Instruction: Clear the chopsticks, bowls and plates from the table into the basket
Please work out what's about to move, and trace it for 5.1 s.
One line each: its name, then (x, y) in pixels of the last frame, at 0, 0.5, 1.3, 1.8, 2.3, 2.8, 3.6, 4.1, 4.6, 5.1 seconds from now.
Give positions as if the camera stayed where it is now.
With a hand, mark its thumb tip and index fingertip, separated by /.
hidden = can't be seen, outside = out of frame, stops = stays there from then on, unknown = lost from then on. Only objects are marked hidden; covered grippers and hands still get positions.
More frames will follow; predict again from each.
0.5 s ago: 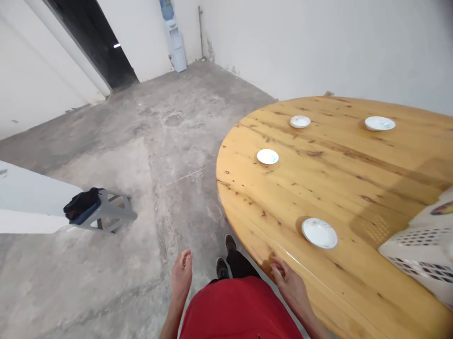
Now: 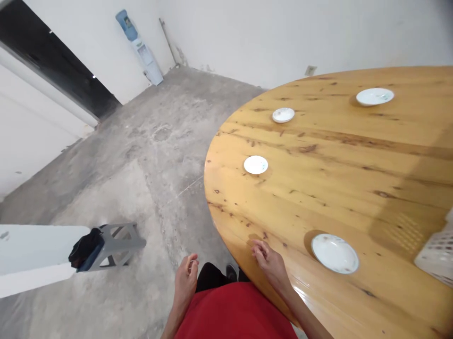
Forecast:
small white dish with green motif: (374, 96) (374, 96) (374, 96) (374, 96) (374, 96) (374, 96) (374, 96) (374, 96) (383, 97) (292, 107)
left hand: (196, 262)/(198, 258) (168, 227)/(172, 227) (167, 183)/(172, 185) (164, 157)/(166, 163) unknown
right hand: (255, 249)/(250, 243) (236, 221)/(236, 224) (202, 192)/(203, 197) (195, 150)/(194, 154) (198, 138)/(197, 143) (201, 127)/(202, 132) (237, 129)/(236, 136) unknown

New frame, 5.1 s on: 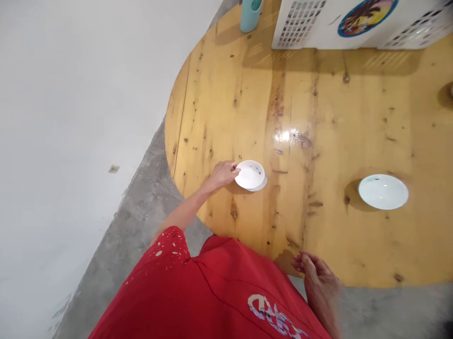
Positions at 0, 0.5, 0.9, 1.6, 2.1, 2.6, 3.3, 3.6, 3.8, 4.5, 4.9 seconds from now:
small white dish with green motif: (249, 174) (250, 175) (253, 175) (398, 188) (385, 182) (382, 183) (380, 184) (367, 183) (370, 185) (377, 187) (385, 192)
left hand: (238, 170)/(236, 175) (240, 169)/(237, 173) (242, 171)/(240, 175) (373, 180)/(365, 184) (371, 178)/(354, 175) (369, 180)/(347, 172) (375, 188)/(358, 184) (370, 184)/(347, 178) (378, 186)/(352, 181) (379, 192)/(360, 188) (385, 195)/(365, 191)
right hand: (302, 254)/(300, 255) (302, 258)/(294, 257) (302, 261)/(293, 258) (371, 280)/(352, 273) outside outside (452, 290)/(421, 279) outside outside outside outside

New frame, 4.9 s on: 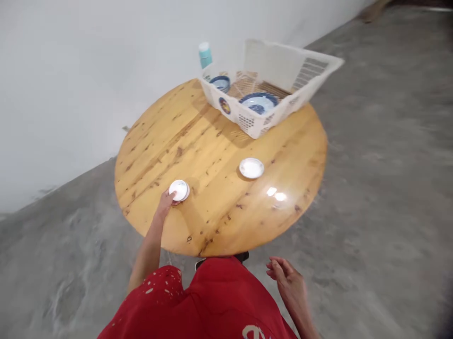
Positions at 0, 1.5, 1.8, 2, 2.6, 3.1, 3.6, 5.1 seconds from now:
small white dish with green motif: (178, 190) (250, 179) (256, 168) (256, 170) (254, 169) (253, 169) (250, 170) (296, 188)
left hand: (177, 191)/(178, 189) (242, 183)/(236, 179) (247, 173)/(241, 169) (246, 172)/(239, 169) (245, 171)/(238, 166) (243, 172)/(237, 167) (243, 170)/(241, 171) (284, 186)/(284, 192)
right hand: (273, 259)/(270, 261) (262, 175)/(257, 176) (266, 167)/(264, 172) (265, 169)/(266, 176) (263, 169)/(259, 166) (264, 168)/(258, 165) (260, 165)/(256, 172) (312, 183)/(299, 187)

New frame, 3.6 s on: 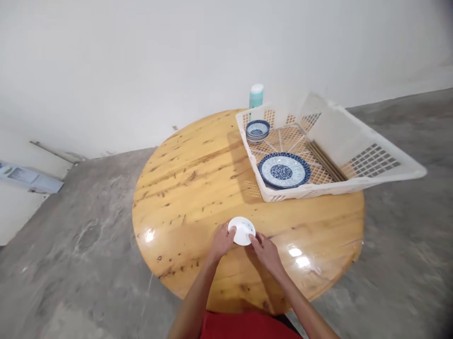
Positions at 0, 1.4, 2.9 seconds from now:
small white dish with green motif: (241, 231) (263, 287) outside
left hand: (233, 227)/(235, 225) (251, 276)/(255, 280) outside/(441, 234)
right hand: (250, 234)/(248, 236) (276, 298)/(271, 286) outside

